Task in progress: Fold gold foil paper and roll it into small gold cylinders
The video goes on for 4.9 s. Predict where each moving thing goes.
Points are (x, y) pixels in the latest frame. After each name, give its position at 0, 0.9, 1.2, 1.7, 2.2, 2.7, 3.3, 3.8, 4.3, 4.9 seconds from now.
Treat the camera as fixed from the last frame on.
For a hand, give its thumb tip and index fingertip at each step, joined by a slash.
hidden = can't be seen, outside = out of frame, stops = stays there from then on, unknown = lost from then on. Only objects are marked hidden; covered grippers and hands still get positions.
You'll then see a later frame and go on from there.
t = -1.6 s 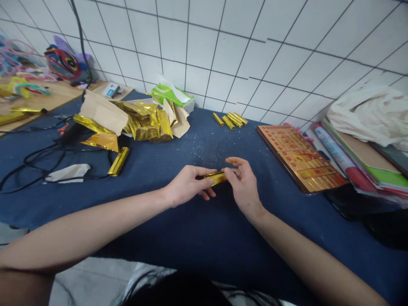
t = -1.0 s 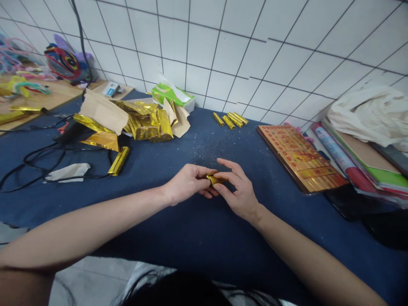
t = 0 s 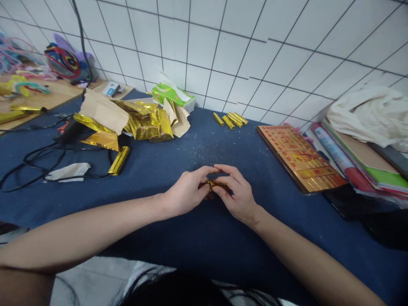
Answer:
small gold foil cylinder: (212, 184) (215, 187) (216, 181) (218, 170) (219, 174) (216, 172) (214, 172) (213, 170) (214, 167) (214, 163)
left hand: (208, 185)/(220, 174) (212, 188)/(226, 174) (219, 187)/(219, 174) (213, 170)/(214, 164) (214, 169)/(215, 166) (216, 173)/(216, 169) (214, 176)/(214, 168) (213, 172)/(210, 160) (210, 167)/(208, 168) (205, 158)/(199, 165)
right hand: (216, 186)/(214, 183) (215, 181)/(215, 181) (220, 181)/(220, 179) (222, 176)/(222, 167) (222, 178)/(218, 173) (221, 177)/(220, 168) (219, 176)/(218, 168) (223, 170)/(218, 170) (223, 170)/(219, 165) (230, 167)/(232, 166)

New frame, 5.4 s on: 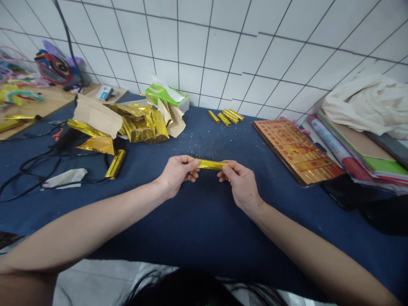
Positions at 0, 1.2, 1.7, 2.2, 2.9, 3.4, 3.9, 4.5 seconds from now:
small gold foil cylinder: (211, 165) (214, 164) (210, 171) (209, 175) (209, 176) (208, 166) (207, 171) (207, 173)
left hand: (203, 162)/(198, 166) (205, 165)/(205, 162) (205, 167)/(206, 165) (209, 173)/(210, 173) (209, 173)/(210, 172) (201, 163)/(201, 162) (204, 165)/(203, 166) (203, 166)/(202, 169)
right hand: (223, 165)/(220, 167) (223, 164)/(227, 161) (216, 172)/(212, 168) (215, 173)/(211, 171) (216, 171)/(211, 173) (225, 162)/(218, 163) (218, 170)/(214, 168) (216, 175)/(211, 174)

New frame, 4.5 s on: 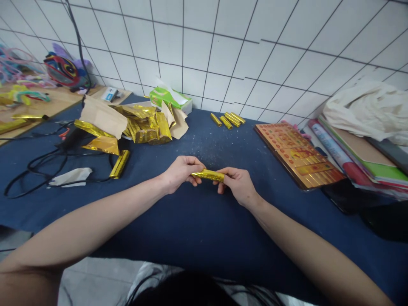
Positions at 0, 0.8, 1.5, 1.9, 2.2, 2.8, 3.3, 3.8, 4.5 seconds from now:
small gold foil cylinder: (209, 175) (216, 166) (212, 170) (211, 171) (213, 167) (210, 166) (210, 169) (215, 168) (214, 168)
left hand: (205, 168)/(205, 171) (203, 164)/(205, 161) (203, 167)/(203, 164) (201, 168)/(203, 165) (203, 156)/(204, 164) (203, 163)/(204, 158) (207, 170)/(210, 165) stops
right hand: (217, 177)/(213, 176) (224, 170)/(223, 173) (220, 172)/(220, 174) (221, 174)/(218, 174) (227, 176)/(216, 171) (225, 172)/(222, 156) (220, 174)/(214, 167) (220, 173)/(219, 160) (217, 175)/(216, 164)

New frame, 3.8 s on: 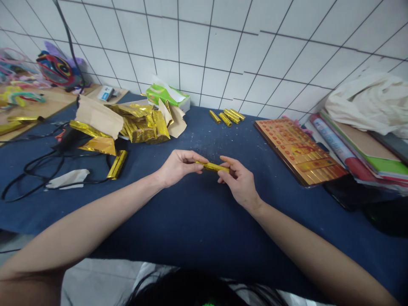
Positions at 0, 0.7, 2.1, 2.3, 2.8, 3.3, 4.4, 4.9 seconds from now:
small gold foil cylinder: (214, 167) (213, 167) hidden (247, 119) stops
gold foil sheet with tan backing: (157, 126) (157, 126) (157, 126) (157, 126) (156, 127) (196, 162) (207, 162) (212, 171)
left hand: (205, 169)/(208, 163) (207, 167)/(206, 162) (203, 163)/(204, 167) (204, 164)/(205, 167) (206, 170)/(207, 175) (211, 181)/(215, 182) (206, 183)/(207, 165) (207, 193)/(221, 186)

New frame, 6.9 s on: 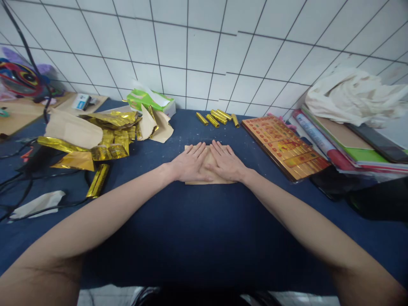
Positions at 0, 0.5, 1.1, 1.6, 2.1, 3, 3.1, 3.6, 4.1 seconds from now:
left hand: (213, 180)/(208, 148) (212, 185)/(204, 154) (215, 184)/(203, 155) (209, 182)/(206, 158) (231, 187)/(217, 151) (207, 183)/(209, 160) (203, 181)/(208, 161) (211, 188)/(203, 157) (195, 228)/(195, 187)
right hand: (205, 165)/(209, 145) (211, 166)/(215, 149) (215, 180)/(217, 157) (191, 176)/(194, 153) (209, 171)/(210, 153) (187, 179)/(194, 153) (179, 184)/(183, 156) (204, 175)/(207, 154) (203, 175)/(206, 155)

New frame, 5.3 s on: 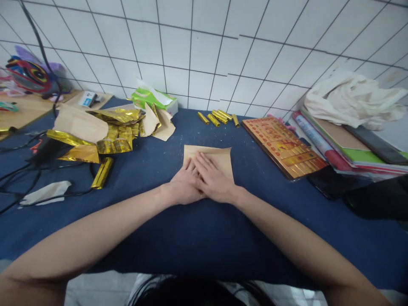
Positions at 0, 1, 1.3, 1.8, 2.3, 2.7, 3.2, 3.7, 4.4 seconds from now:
gold foil sheet with tan backing: (208, 168) (208, 164) (207, 171) (204, 176) (203, 179) (204, 180) (205, 184) (207, 185) (202, 183)
left hand: (214, 192)/(214, 166) (194, 182)/(198, 183) (195, 188)/(195, 191) (194, 189)/(194, 192) (190, 188)/(193, 192) (191, 189)/(191, 191) (189, 190)/(191, 191) (192, 186)/(195, 184) (198, 215)/(198, 194)
right hand: (192, 179)/(193, 156) (226, 180)/(222, 180) (220, 191)/(217, 192) (217, 196)/(219, 201) (220, 190)/(218, 195) (218, 187)/(219, 194) (219, 190)/(215, 191) (217, 190)/(212, 187) (217, 201)/(206, 186)

